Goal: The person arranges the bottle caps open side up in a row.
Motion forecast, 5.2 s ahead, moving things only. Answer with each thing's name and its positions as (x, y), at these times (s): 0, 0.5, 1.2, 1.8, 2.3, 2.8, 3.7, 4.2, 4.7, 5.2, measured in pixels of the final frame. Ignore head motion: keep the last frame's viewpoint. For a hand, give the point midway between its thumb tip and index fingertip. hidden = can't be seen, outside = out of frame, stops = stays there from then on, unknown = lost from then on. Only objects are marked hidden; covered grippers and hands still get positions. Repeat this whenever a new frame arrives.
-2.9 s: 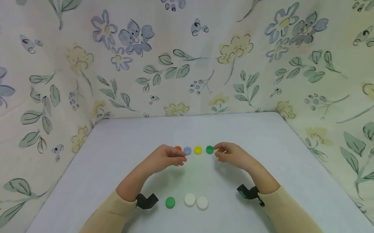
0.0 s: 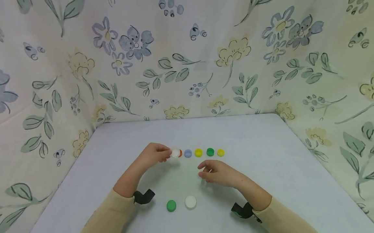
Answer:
large white bottle cap: (175, 153) (159, 151) (157, 155) stops
large white bottle cap: (191, 202) (191, 202) (191, 202) (191, 202) (191, 202) (191, 202) (191, 196) (191, 171) (194, 169) (203, 160)
left hand: (171, 153) (155, 150) (152, 153) (171, 160) (189, 193) (189, 202) (188, 198) (188, 173) (189, 166) (187, 166)
right hand: (199, 174) (199, 174) (198, 177) (197, 182) (194, 191) (194, 202) (194, 200) (193, 176) (196, 170) (208, 160)

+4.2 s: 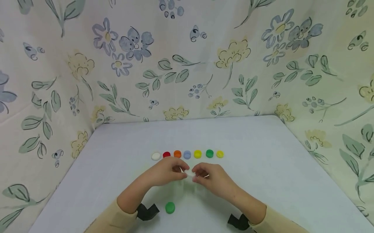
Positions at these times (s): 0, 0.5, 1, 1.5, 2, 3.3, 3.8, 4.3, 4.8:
large white bottle cap: (190, 173) (193, 170) (203, 161) (231, 150) (232, 154) stops
green bottle cap: (170, 208) (170, 208) (170, 208) (170, 208) (170, 208) (170, 208) (166, 208) (183, 198) (184, 198)
left hand: (188, 175) (188, 167) (187, 168) (187, 169) (189, 175) (177, 189) (165, 209) (180, 200) (182, 200)
right hand: (192, 177) (196, 171) (207, 162) (236, 151) (238, 156) (190, 189) (176, 208) (183, 203) (185, 202)

